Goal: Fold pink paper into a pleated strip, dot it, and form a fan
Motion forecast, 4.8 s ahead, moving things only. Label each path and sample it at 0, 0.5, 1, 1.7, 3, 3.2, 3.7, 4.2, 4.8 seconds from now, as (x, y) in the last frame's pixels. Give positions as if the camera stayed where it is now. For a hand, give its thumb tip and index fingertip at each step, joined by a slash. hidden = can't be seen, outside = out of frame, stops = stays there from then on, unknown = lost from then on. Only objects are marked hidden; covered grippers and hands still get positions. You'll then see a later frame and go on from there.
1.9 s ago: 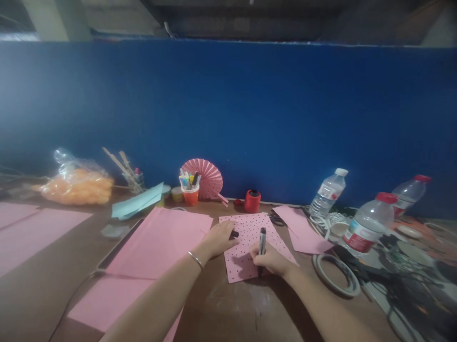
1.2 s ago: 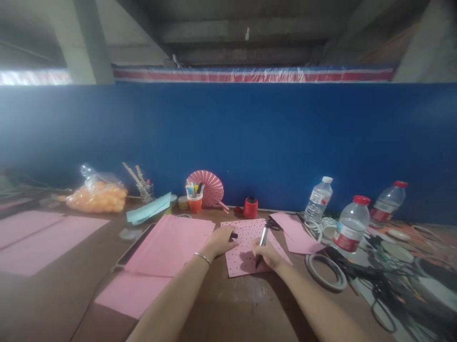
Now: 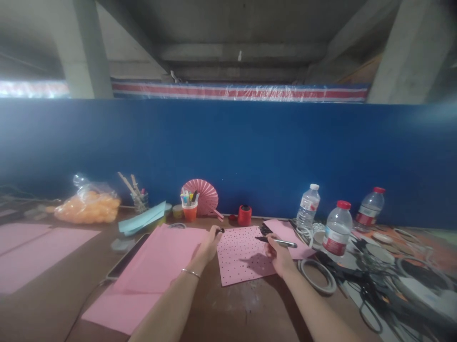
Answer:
dotted pink paper: (246, 255) (245, 257) (245, 257) (245, 250) (244, 248) stops
black and grey marker: (277, 242) (266, 245) (262, 249) (208, 222) stops
black marker cap: (221, 231) (241, 245) hidden hidden hidden hidden hidden hidden hidden
left hand: (220, 234)/(222, 234) (241, 250)/(242, 245) (246, 252)/(249, 253) (242, 275)/(239, 262) (234, 267)/(236, 264) (234, 265)/(235, 265) (231, 262)/(231, 264) (232, 257)/(232, 257) (230, 257)/(231, 257)
right hand: (269, 238)/(270, 241) (261, 239)/(258, 242) (257, 243)/(249, 236) (256, 281)/(249, 264) (250, 268)/(249, 265) (249, 267)/(249, 265) (250, 261)/(247, 258) (247, 256)/(248, 258) (248, 254)/(248, 257)

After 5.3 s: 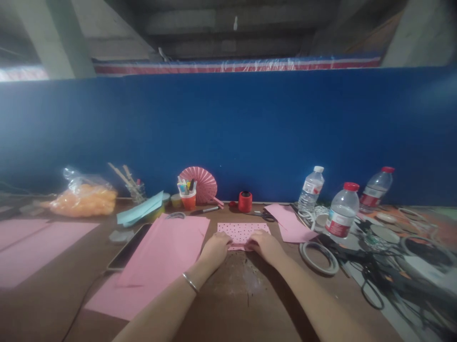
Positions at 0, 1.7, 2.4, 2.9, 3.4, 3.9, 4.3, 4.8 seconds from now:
dotted pink paper: (241, 236) (239, 242) (240, 245) (240, 245) (241, 248) stops
left hand: (230, 244)/(233, 245) (228, 245)/(231, 247) (229, 245)/(232, 246) (230, 246)/(230, 248) (231, 251)/(233, 250) (238, 255)/(238, 248) (238, 258)/(241, 252) (236, 257)/(239, 253)

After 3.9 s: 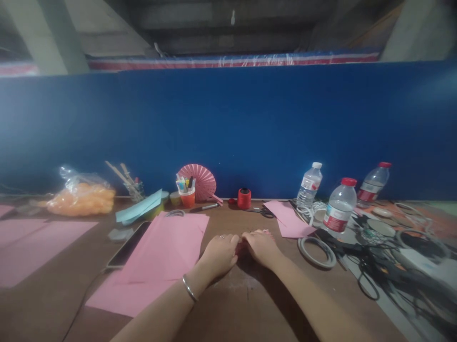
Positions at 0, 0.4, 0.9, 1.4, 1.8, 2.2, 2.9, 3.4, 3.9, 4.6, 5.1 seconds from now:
dotted pink paper: (240, 242) (240, 244) (240, 245) (239, 244) (238, 243) (240, 236) (248, 226) (250, 234) (254, 234) stops
left hand: (238, 250)/(237, 244) (237, 253)/(240, 247) (236, 253)/(238, 249) (232, 248)/(236, 249) (231, 245)/(234, 246) (226, 241)/(232, 234) (239, 240)/(239, 250) (243, 244)/(239, 254) (238, 245)/(238, 254) (238, 245)/(237, 255) (240, 252)/(243, 254)
right hand: (247, 242)/(247, 244) (246, 243)/(248, 246) (245, 243)/(246, 246) (242, 250)/(241, 243) (243, 243)/(244, 246) (254, 235)/(253, 236) (235, 236)/(234, 242) (263, 215)/(257, 221) (277, 212)/(270, 217) (262, 217)/(262, 227) (269, 213)/(266, 220)

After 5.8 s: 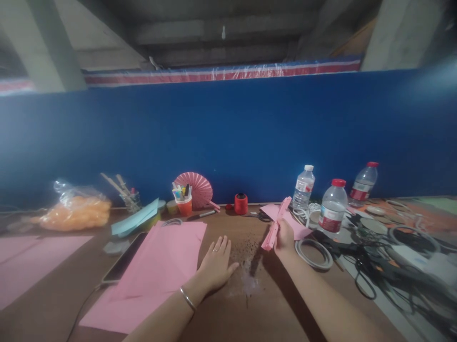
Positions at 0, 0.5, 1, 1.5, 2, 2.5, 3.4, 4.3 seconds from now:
dotted pink paper: (276, 226) (268, 224) (252, 238) (234, 224) (231, 226) (247, 232) (249, 228) (246, 223)
left hand: (236, 264)/(231, 242) (251, 280)/(260, 280) (243, 251)/(245, 241) (237, 221)/(235, 221) (235, 222)/(234, 224) (249, 229)/(248, 234) (243, 225)/(248, 232) (240, 220)/(242, 222)
right hand: (278, 220)/(278, 226) (267, 221)/(270, 226) (249, 233)/(251, 231) (262, 214)/(259, 220) (261, 216)/(259, 220) (247, 223)/(246, 228) (254, 221)/(249, 221) (252, 227)/(250, 228)

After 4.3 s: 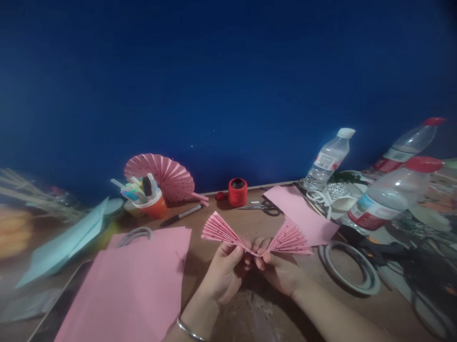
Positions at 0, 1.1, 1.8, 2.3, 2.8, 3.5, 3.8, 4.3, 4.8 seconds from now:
dotted pink paper: (255, 251) (251, 251) (248, 236) (245, 230) (246, 232) (249, 232) stops
left hand: (243, 247)/(247, 250) (247, 242)/(249, 249) (246, 242)/(245, 240) (247, 243)/(244, 244) (250, 248)/(247, 249) (251, 249)/(247, 247) (251, 250)/(245, 241) (252, 251)/(248, 242) (253, 252)/(249, 244)
right hand: (266, 258)/(261, 256) (260, 251)/(252, 246) (253, 241)/(250, 234) (249, 246)/(247, 245) (250, 244)/(250, 255) (252, 244)/(250, 247) (251, 244)/(249, 246) stops

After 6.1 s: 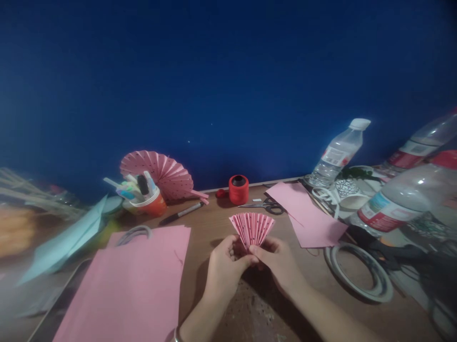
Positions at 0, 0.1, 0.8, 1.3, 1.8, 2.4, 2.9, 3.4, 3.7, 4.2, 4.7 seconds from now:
dotted pink paper: (251, 231) (251, 231) (253, 234) (259, 236) (262, 244) (259, 246) (255, 261) (256, 262) (256, 264) (256, 267) (264, 239)
left hand: (254, 259)/(250, 245) (254, 259)/(250, 245) (253, 259)/(254, 260) (247, 258)/(262, 251) (253, 254)/(263, 262) (249, 253)/(253, 264) (257, 253)/(263, 267) (264, 260)/(265, 267) (264, 261)/(265, 270) (262, 260)/(265, 271) (251, 257)/(252, 250)
right hand: (251, 246)/(247, 246) (251, 246)/(247, 247) (248, 252)/(250, 253) (252, 251)/(251, 232) (258, 256)/(252, 244) (265, 241)/(258, 242) (260, 253)/(256, 245) (264, 251)/(258, 242) (263, 252)/(258, 244) (262, 253)/(259, 250) (279, 227)/(279, 225)

